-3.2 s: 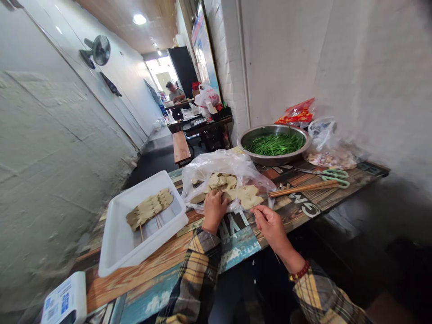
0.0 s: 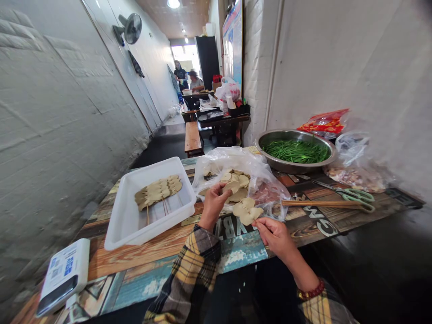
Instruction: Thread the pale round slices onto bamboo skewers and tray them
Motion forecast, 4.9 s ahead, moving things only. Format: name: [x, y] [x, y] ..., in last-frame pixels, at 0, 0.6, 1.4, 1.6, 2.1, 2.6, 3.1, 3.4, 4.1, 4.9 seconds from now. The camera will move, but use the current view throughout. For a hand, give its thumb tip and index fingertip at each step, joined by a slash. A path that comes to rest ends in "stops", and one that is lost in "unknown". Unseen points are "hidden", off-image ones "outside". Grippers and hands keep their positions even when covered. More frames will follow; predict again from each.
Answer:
pale round slice: [232, 187] [233, 188] [232, 190] [232, 191] [233, 190] [237, 192] stops
left hand: [232, 191]/[231, 186] [232, 193]/[232, 187] [230, 195]/[233, 190] [231, 196]/[233, 190] [236, 196]/[235, 191] [238, 196]/[236, 190] [240, 197]/[236, 190] [235, 192]/[234, 191] stops

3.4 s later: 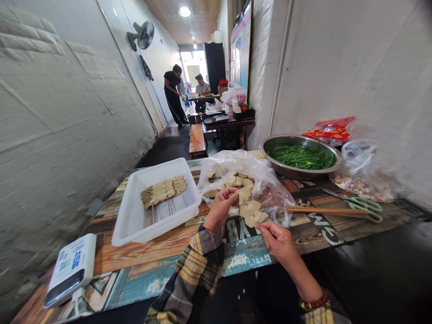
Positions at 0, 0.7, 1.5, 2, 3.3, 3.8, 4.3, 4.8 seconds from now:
right hand: [260, 228]/[256, 232] [259, 228]/[255, 231] [259, 228]/[255, 231] [260, 227]/[255, 230] [260, 225]/[256, 230] [257, 221]/[253, 227] [258, 221]/[253, 227] [252, 227]/[249, 225]

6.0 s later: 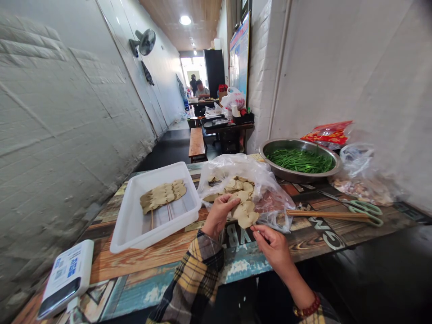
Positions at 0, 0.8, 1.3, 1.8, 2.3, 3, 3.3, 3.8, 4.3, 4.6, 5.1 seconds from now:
bamboo skewer with pale slices: [248, 218] [248, 217] [248, 216] [248, 216] [246, 214] [248, 215] [249, 215] [250, 215] [253, 216] [260, 214] [271, 209]
pale round slice: [240, 201] [240, 202] [240, 202] [242, 201] [240, 203] [244, 204] [245, 204] [246, 203] [246, 200] [253, 197] [266, 193]
left hand: [241, 199]/[240, 203] [237, 196]/[239, 195] [241, 197]/[240, 197] [242, 196]/[242, 196] [239, 195]/[238, 197] [244, 198]/[243, 200] [245, 199]/[243, 201] [247, 200]/[245, 202] [236, 192]/[241, 195] [222, 189]/[226, 189] [223, 194]/[225, 190]
right hand: [255, 233]/[250, 230] [255, 231]/[250, 230] [255, 231]/[250, 229] [254, 231]/[250, 229] [254, 231]/[248, 230] [255, 230]/[250, 233] [255, 229]/[250, 232] [255, 228]/[250, 231] [258, 228]/[253, 231] [266, 228]/[261, 227] [276, 223]/[273, 223]

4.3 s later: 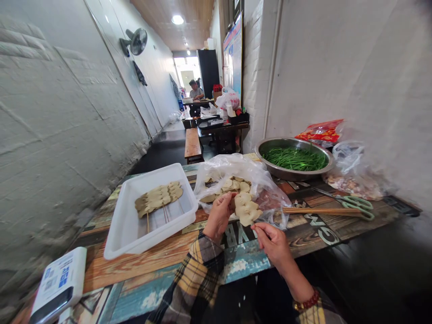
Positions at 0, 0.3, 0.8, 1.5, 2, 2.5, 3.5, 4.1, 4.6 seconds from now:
bamboo skewer with pale slices: [250, 216] [257, 213] [268, 208] [268, 208] [269, 208] [255, 217] [248, 222] stops
pale round slice: [243, 200] [250, 197] [262, 192] [264, 191] [263, 192] [246, 201] [239, 208] stops
pale round slice: hidden hidden [240, 202] [241, 201] [237, 196] [233, 193] stops
left hand: [232, 193]/[238, 195] [219, 189]/[222, 190] [220, 194]/[221, 191] [237, 204]/[237, 204] [234, 194]/[231, 192] [233, 195]/[231, 192] [227, 193]/[224, 190] [228, 193]/[227, 191] [229, 194]/[228, 191]
right hand: [255, 227]/[250, 230] [263, 227]/[258, 227] [273, 222]/[269, 222] [273, 222]/[268, 222] [273, 222]/[269, 222] [263, 229]/[257, 232] [258, 231]/[253, 235] stops

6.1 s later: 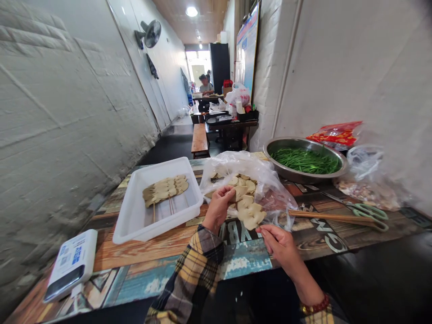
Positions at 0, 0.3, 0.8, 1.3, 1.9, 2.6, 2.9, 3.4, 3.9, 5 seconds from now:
pale round slice: [240, 193] [239, 193] [238, 194] [238, 195] [241, 194] [242, 194] [241, 195] [240, 194] [242, 194] [248, 196]
left hand: [237, 191]/[235, 192] [236, 191]/[234, 194] [235, 192]/[232, 195] [236, 192]/[233, 195] [238, 192]/[236, 194] [239, 193]/[237, 195] [239, 193]/[238, 197] [231, 186]/[239, 191] [240, 195]/[238, 196] [249, 196]/[245, 190]

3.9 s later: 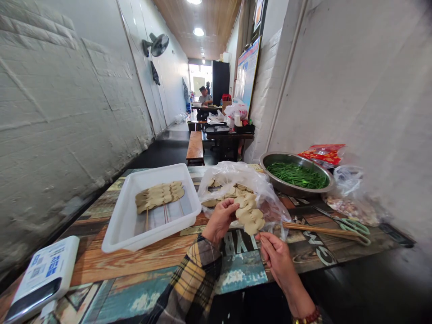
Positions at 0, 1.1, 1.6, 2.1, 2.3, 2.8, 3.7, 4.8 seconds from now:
left hand: [241, 204]/[238, 206] [249, 205]/[245, 200] [242, 198]/[245, 198] [243, 200]/[246, 198] [242, 199]/[243, 197] [241, 199]/[243, 199] [238, 196]/[242, 196] [247, 206]/[244, 203]
right hand: [260, 236]/[255, 239] [255, 237]/[250, 238] [257, 236]/[251, 238] [256, 236]/[249, 239] [254, 237]/[247, 237] [253, 236]/[246, 238] [253, 236]/[247, 236] [258, 232]/[253, 234]

